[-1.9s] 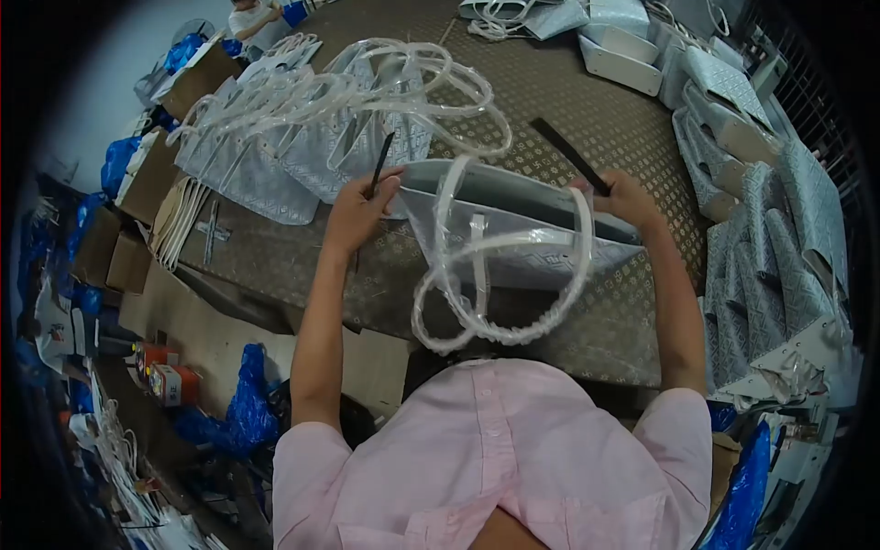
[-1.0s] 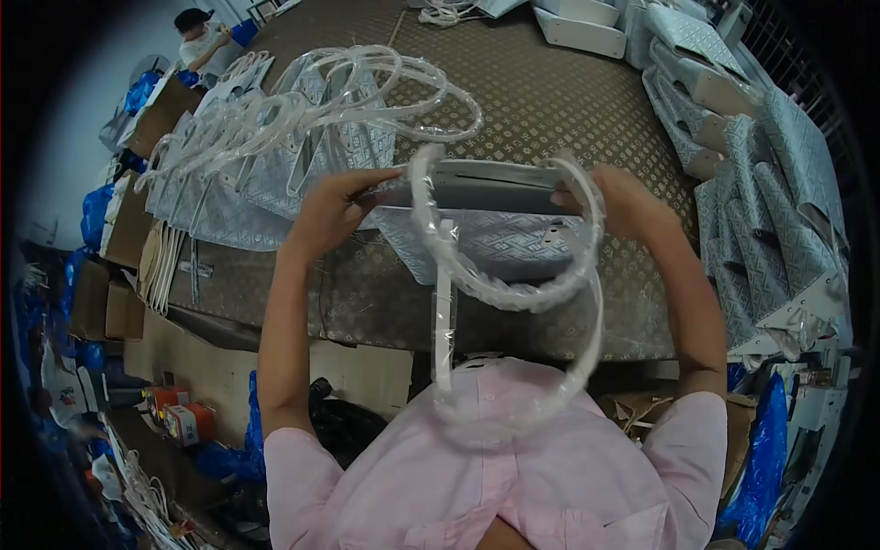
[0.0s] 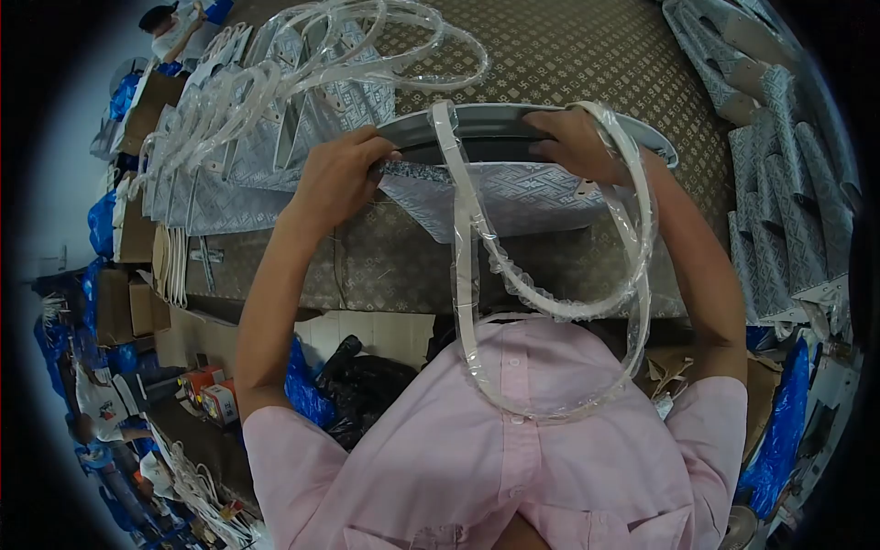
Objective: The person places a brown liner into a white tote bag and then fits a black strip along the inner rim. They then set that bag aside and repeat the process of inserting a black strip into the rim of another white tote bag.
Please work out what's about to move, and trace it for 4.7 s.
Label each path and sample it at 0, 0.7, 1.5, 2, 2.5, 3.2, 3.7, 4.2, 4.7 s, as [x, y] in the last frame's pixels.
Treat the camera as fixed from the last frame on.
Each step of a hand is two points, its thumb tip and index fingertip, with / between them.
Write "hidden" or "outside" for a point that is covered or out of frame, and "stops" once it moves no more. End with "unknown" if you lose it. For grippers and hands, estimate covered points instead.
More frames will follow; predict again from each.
black strip: [481, 137] [486, 143] [506, 138] [510, 136] [513, 128] [513, 118] stops
black strip: hidden [272, 178] hidden hidden hidden hidden hidden [324, 100] [384, 112]
left hand: [379, 167]/[393, 155] [292, 147]/[300, 146] [393, 151]/[399, 142] [395, 141]/[392, 117] [392, 132]/[402, 90] [397, 119]/[403, 90] [397, 113]/[401, 92] [326, 134]/[310, 120] [533, 108]/[571, 64]
right hand: [537, 149]/[539, 136] [574, 149]/[572, 140] [599, 152]/[602, 149] [608, 141]/[597, 113] [601, 130]/[593, 99] [593, 120]/[592, 91] [595, 122]/[590, 88] [670, 127]/[670, 96] [629, 159]/[604, 110]

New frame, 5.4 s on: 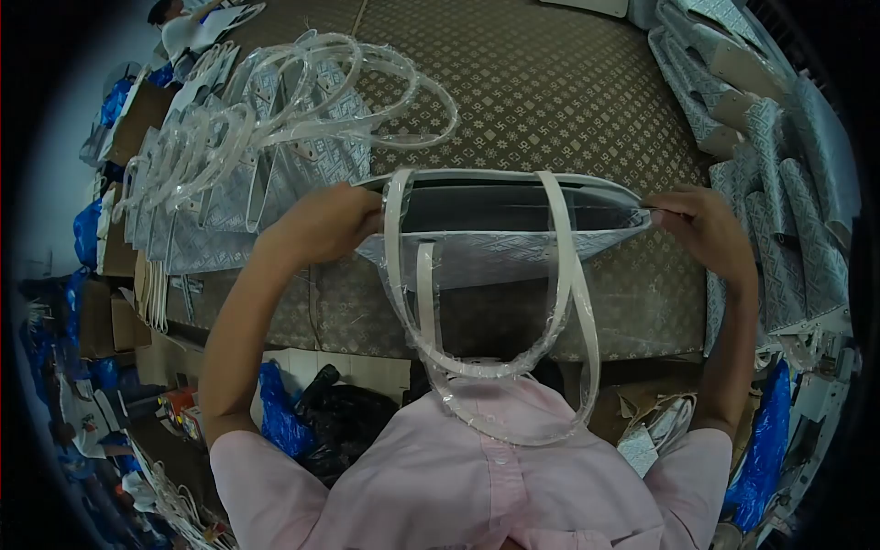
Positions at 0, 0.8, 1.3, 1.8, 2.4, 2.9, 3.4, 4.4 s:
white patterned tote bag: [498, 241] [456, 246] [462, 251] [479, 245] [461, 252] [462, 233] [478, 254] [594, 123]
black strip: [516, 209] [474, 257] [477, 265] [474, 266] [473, 268] [473, 258] hidden hidden
left hand: [370, 222]/[373, 213] [375, 277]/[390, 262] [373, 283]/[385, 269] [369, 283]/[379, 271] [363, 290]/[381, 281] [374, 282]/[397, 265] [413, 284]/[421, 271] [365, 399]/[362, 392]
right hand: [658, 214]/[650, 200] [574, 259]/[568, 256] [571, 262]/[567, 258] [568, 270]/[580, 251] [569, 258]/[566, 259] [586, 265]/[562, 254] [561, 274]/[570, 267] [602, 139]/[596, 111]

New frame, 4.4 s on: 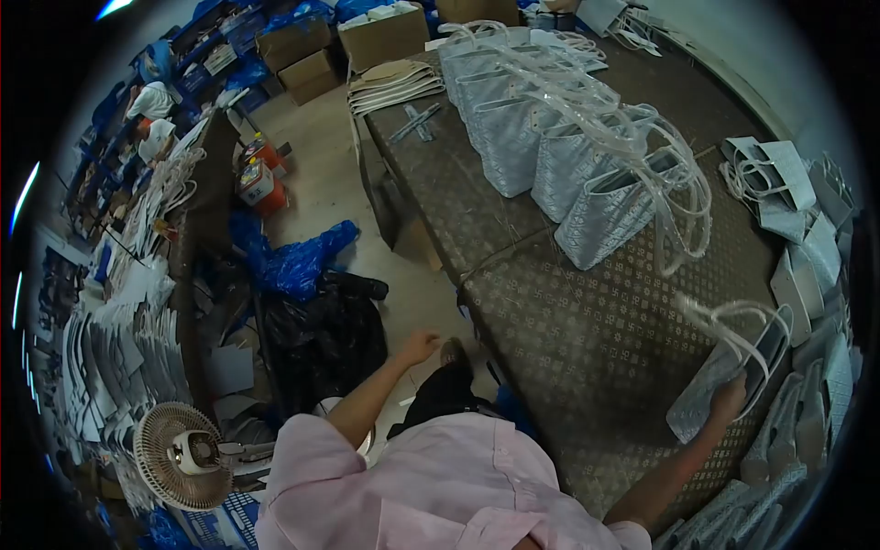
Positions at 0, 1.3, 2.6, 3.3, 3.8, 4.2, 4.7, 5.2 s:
white patterned tote bag: [605, 220] [605, 220] [605, 220] [605, 220] [605, 220] [605, 220] [618, 207] [618, 343]
black strip: hidden hidden hidden [374, 87] [415, 84] [580, 155] [579, 187] [671, 418]
black strip: hidden hidden hidden [374, 87] [421, 78] [461, 72] [536, 121] [623, 168]
left hand: [440, 341]/[442, 335] [369, 247]/[372, 251] [385, 52]/[390, 57] [370, 104]/[369, 112] [399, 93]/[411, 104] [464, 104]/[480, 109] [543, 151]/[550, 168] [614, 208]/[623, 219]
right hand: [732, 387]/[743, 372] [740, 419]/[755, 413] [419, 143]/[428, 136] [397, 108]/[397, 112] [408, 86]/[413, 90] [578, 189]/[601, 175] [602, 238]/[610, 218] [632, 435]/[638, 422]

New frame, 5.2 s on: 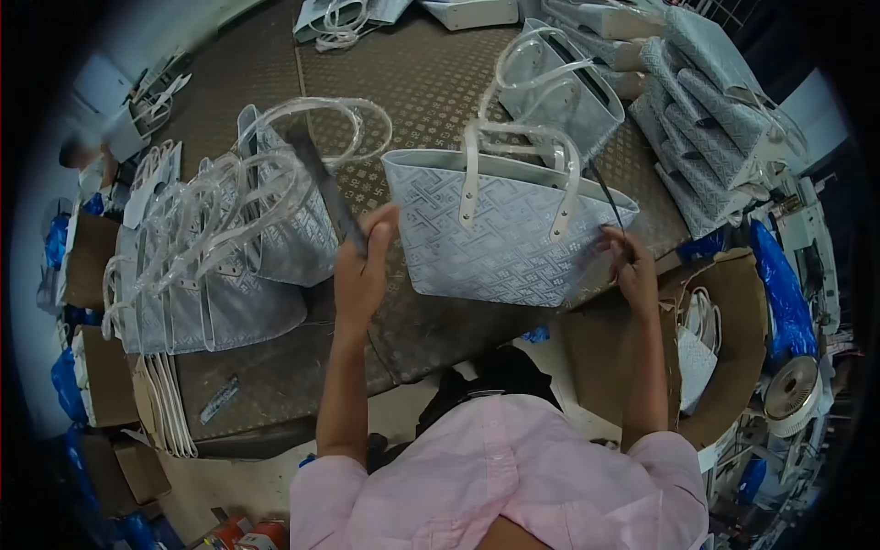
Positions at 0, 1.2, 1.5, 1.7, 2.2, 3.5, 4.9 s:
white patterned tote bag: [502, 231] [525, 248] [519, 255] [507, 262] [514, 261] [508, 262] [536, 264]
black strip: [608, 199] [591, 216] [596, 164] [510, 189] [504, 211] [498, 221] hidden
black strip: [330, 192] [385, 232] [354, 166] [371, 141] [469, 174] [467, 206] [522, 207]
left hand: [383, 223]/[392, 210] [449, 279]/[468, 264] [403, 227]/[418, 219] [408, 214]/[407, 201] [449, 239]/[435, 232] [436, 243]/[419, 233] [508, 243]/[495, 221]
right hand: [615, 244]/[603, 235] [592, 237]/[577, 254] [601, 224]/[596, 206] [576, 200]/[570, 178] [563, 196]/[560, 186] [559, 194]/[563, 180] [571, 210]/[561, 180]

